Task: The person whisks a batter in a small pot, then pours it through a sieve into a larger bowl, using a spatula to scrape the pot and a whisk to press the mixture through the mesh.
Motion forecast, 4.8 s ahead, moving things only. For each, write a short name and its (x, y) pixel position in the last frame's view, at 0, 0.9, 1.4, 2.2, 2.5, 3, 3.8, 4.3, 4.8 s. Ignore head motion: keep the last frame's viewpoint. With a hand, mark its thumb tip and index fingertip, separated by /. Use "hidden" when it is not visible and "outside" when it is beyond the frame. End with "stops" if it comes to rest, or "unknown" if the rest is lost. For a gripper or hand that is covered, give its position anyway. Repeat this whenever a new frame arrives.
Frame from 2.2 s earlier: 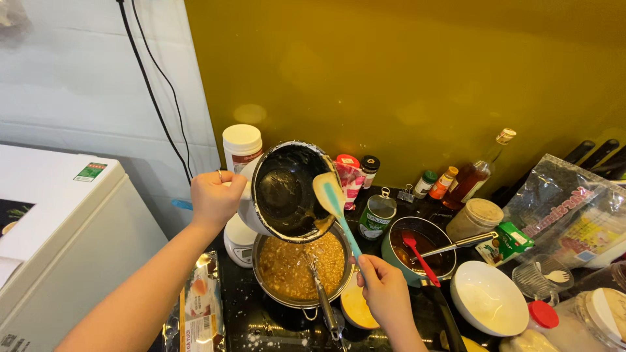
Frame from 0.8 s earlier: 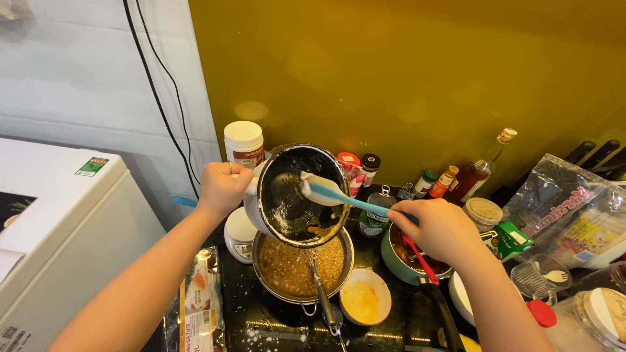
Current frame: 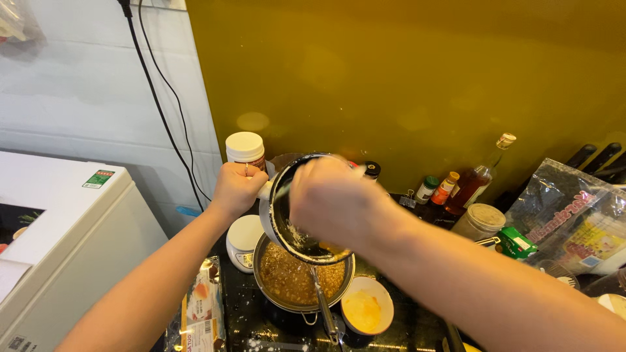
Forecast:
white pot with black interior: (291, 217) (301, 196) (295, 186) (303, 192) stops
turquoise silicone spatula: (358, 170) (323, 181) (333, 193) (320, 225) (324, 230) (328, 204) (347, 168) (336, 196) (353, 214)
left hand: (261, 177)/(253, 195) (237, 176)/(230, 187) (260, 180)/(253, 185) (265, 185)/(252, 192) (262, 183)/(253, 188) (271, 181)/(260, 187) (271, 182)/(261, 187) (273, 183)/(263, 187) (267, 187)/(255, 194)
right hand: (336, 191)/(342, 194) (370, 188)/(370, 185) (369, 206)/(377, 203) (342, 253)/(346, 248) (361, 268)/(356, 247) (357, 225)/(363, 205) (380, 190)/(382, 189) (377, 214)/(376, 213) (383, 235)/(379, 231)

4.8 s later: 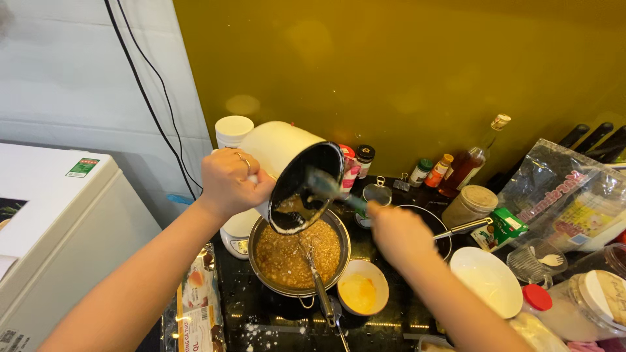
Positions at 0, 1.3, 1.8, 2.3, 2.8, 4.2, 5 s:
white pot with black interior: (292, 176) (296, 166) (302, 154) (299, 165) (276, 171) (286, 182) (297, 152)
turquoise silicone spatula: (347, 198) (344, 200) (328, 206) (335, 222) (336, 234) (369, 171) (357, 193)
left hand: (259, 172)/(248, 180) (271, 186)/(259, 190) (271, 182)/(257, 186) (270, 190)/(256, 192) (242, 156)/(232, 163) (267, 161)/(255, 164) (248, 145)/(235, 150)
right hand: (378, 218)/(374, 215) (363, 225)/(365, 225) (342, 217)/(365, 231) (358, 230)/(386, 233) (360, 252)/(361, 254) (401, 172)/(386, 160) (399, 197)/(393, 190)

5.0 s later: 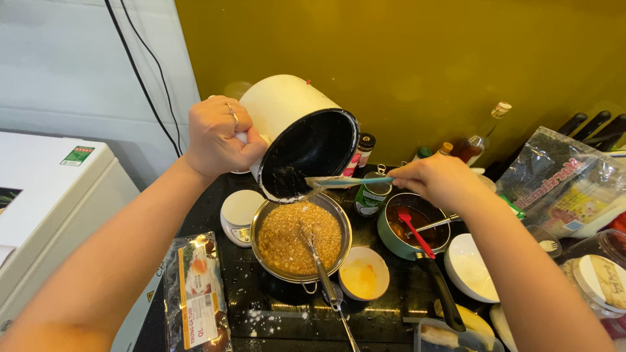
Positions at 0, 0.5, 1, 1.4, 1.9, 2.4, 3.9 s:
white pot with black interior: (298, 139) (303, 129) (289, 123) (282, 152) (294, 160) (307, 168) (315, 171)
turquoise silicone spatula: (357, 182) (344, 189) (349, 197) (370, 262) (379, 198) (324, 186) (321, 193)
left hand: (249, 132)/(237, 137) (246, 115)/(238, 121) (236, 117)/(226, 123) (237, 138)/(228, 145) (245, 144)/(236, 153) (245, 146)/(242, 155) (244, 146)/(242, 158)
right hand: (399, 185)/(393, 179) (378, 201)/(370, 192) (384, 212)/(377, 201) (400, 287)/(385, 260) (425, 229)/(422, 215) (360, 213)/(355, 202) (357, 215)/(351, 209)

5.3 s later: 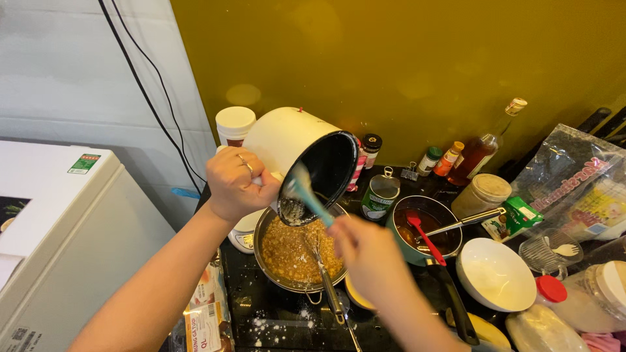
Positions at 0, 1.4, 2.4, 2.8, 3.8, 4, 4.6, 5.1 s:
white pot with black interior: (303, 163) (300, 154) (302, 152) (313, 147) (271, 149) (269, 154) (229, 139) (253, 162)
turquoise silicone spatula: (318, 207) (336, 219) (337, 205) (330, 202) (348, 224) (353, 231) (365, 266) (365, 266)
left hand: (265, 171)/(254, 177) (259, 192)/(249, 195) (244, 148)/(240, 152) (256, 142)/(251, 146) (215, 140)/(215, 149) (213, 156)/(217, 171) (157, 158)/(165, 170) (188, 177)/(196, 191)
right hand: (336, 234)/(333, 239) (361, 226)/(363, 231) (362, 218)/(361, 222) (343, 225)/(339, 239) (353, 242)/(365, 245) (362, 251)/(366, 248) (357, 268)/(361, 270) (354, 262)/(355, 273)

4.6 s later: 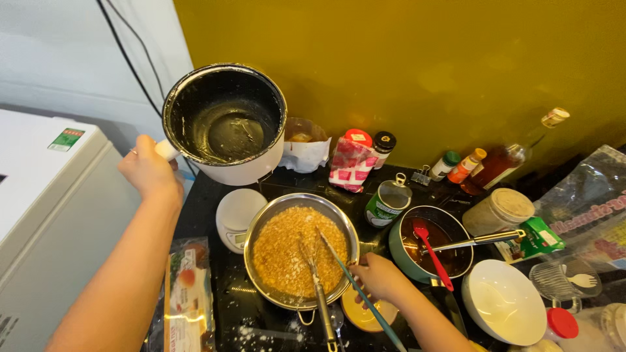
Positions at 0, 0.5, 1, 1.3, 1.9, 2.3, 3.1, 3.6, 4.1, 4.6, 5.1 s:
white pot with black interior: (227, 123) (252, 151) (287, 173) (298, 176) (306, 183) stops
turquoise silicone spatula: (357, 288) (357, 288) (357, 288) (357, 288) (383, 277) (385, 328) (406, 330) (390, 319) (383, 317) (399, 314) (387, 317)
metal whisk: (319, 291) (319, 291) (319, 291) (319, 291) (319, 291) (281, 270) (258, 277) (265, 264) (251, 271) (260, 266) (263, 267)
steel sieve bowl with batter: (300, 251) (301, 249) (320, 283) (319, 281) (319, 281) (319, 281) (319, 273) (321, 272) (320, 273) (322, 269) (324, 266)
left hand: (147, 138)/(156, 151) (181, 160)/(188, 176) (223, 170)/(227, 188) (242, 169)/(247, 185) outside/(358, 327) (286, 260)/(289, 260) (266, 259)/(262, 266) (275, 247)/(273, 259) (265, 252)/(260, 256) (269, 251)/(269, 248) (275, 255)/(270, 256)
right hand: (353, 269)/(357, 270) (350, 262)/(350, 272) (375, 286)/(372, 291) (384, 309)/(391, 282) (394, 255)/(380, 266) (400, 316)/(387, 310) (441, 316)/(414, 315) (436, 305)/(409, 303) (413, 298)/(392, 300) (428, 295)/(409, 297) (421, 298)/(398, 302)

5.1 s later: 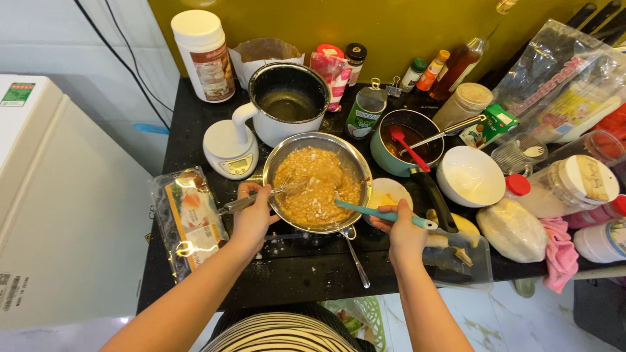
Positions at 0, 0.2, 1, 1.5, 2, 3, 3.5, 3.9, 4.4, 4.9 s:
turquoise silicone spatula: (379, 213) (374, 213) (398, 184) (393, 186) (392, 190) (376, 204) (383, 191) (372, 171) (378, 148) (349, 156)
metal whisk: (259, 198) (260, 197) (278, 227) (278, 227) (278, 227) (260, 203) (259, 188) (263, 189) (259, 198) (259, 200)
left hand: (268, 188)/(264, 191) (272, 184)/(265, 190) (304, 222)/(302, 232) (330, 234)/(344, 239) (328, 231)/(343, 237) (274, 203)/(276, 205) (259, 194)/(249, 190) (260, 182)/(259, 188) (254, 187)/(252, 194) (255, 190)/(253, 198)
right hand: (405, 203)/(385, 211) (401, 203)/(387, 206) (411, 174)/(405, 184) (399, 167)/(396, 187) (410, 159)/(399, 181) (406, 197)/(393, 221) (426, 182)/(408, 206) (409, 155)/(400, 181) (414, 120)/(408, 148) (367, 120)/(374, 145)

